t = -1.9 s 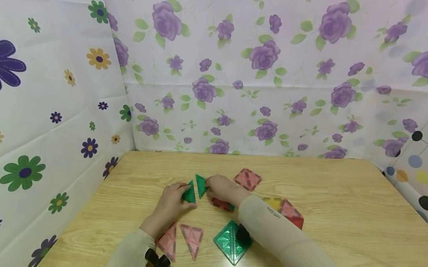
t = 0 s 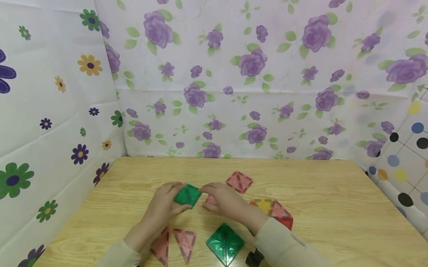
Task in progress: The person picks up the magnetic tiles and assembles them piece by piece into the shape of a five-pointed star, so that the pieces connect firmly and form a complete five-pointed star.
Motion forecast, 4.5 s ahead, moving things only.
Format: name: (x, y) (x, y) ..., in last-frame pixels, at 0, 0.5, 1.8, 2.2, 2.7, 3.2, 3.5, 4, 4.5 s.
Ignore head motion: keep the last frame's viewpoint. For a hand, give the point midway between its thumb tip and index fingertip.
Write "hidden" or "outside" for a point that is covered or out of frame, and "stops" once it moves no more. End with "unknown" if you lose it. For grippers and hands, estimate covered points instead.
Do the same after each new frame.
pink triangular magnetic tile: (161, 246) (161, 246) (163, 244) (168, 244) (172, 243) stops
left hand: (186, 194) (186, 212) (169, 239) (175, 239) (177, 239) (178, 235) (180, 231) (194, 215) (214, 205)
right hand: (198, 195) (192, 217) (184, 243) (184, 243) (183, 244) (184, 243) (187, 240) (200, 227) (224, 209)

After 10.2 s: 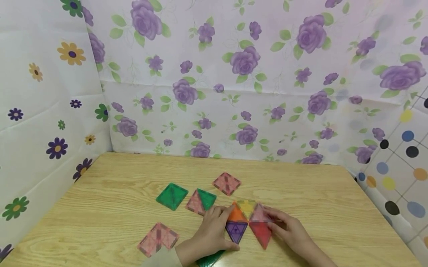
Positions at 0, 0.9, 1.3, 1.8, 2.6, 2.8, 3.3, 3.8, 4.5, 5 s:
left hand: (235, 222) (232, 223) (234, 219) (229, 207) (226, 207) (225, 206) (231, 209) (231, 209) (231, 212) (235, 208)

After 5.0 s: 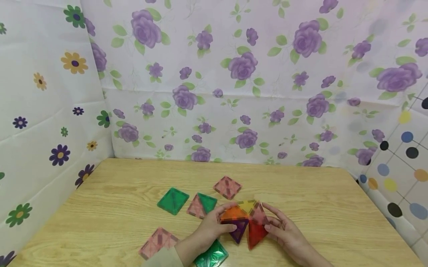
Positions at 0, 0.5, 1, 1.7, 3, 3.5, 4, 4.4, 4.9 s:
multicolored five-triangle tile assembly: (247, 219) (249, 225) (246, 225) (245, 225) (245, 233) stops
large green square of magnetic tiles: (211, 255) (211, 255) (211, 255) (211, 255) (211, 255) (207, 260) (205, 264) (186, 247) (204, 259)
left hand: (235, 212) (238, 216) (234, 206) (231, 203) (230, 216) (226, 236) stops
right hand: (259, 212) (259, 209) (256, 211) (250, 212) (254, 214) (255, 233) (256, 235) (255, 234) (251, 238)

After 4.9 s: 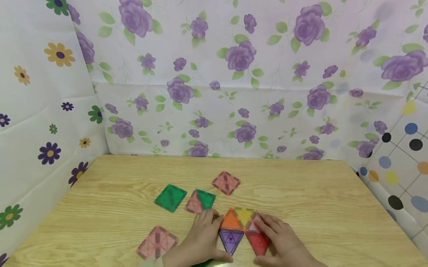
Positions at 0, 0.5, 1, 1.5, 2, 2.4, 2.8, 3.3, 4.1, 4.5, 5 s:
left hand: (228, 233) (228, 233) (228, 234) (228, 233) (227, 222) (226, 222) (224, 221) (223, 220) (221, 218) (222, 213) (227, 215)
right hand: (251, 235) (250, 233) (263, 229) (259, 230) (256, 232) (248, 230) (257, 225) (260, 229) (258, 222) (260, 217) (259, 214)

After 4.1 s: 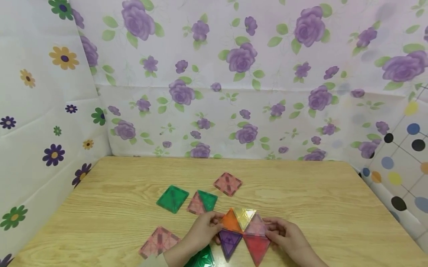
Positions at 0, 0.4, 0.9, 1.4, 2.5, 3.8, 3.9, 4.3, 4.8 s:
left hand: (223, 219) (224, 214) (229, 216) (232, 212) (230, 206) (233, 209) (235, 209) (241, 215) (239, 221)
right hand: (260, 223) (262, 218) (261, 215) (257, 214) (250, 213) (241, 214) (242, 214) (241, 217) (240, 220)

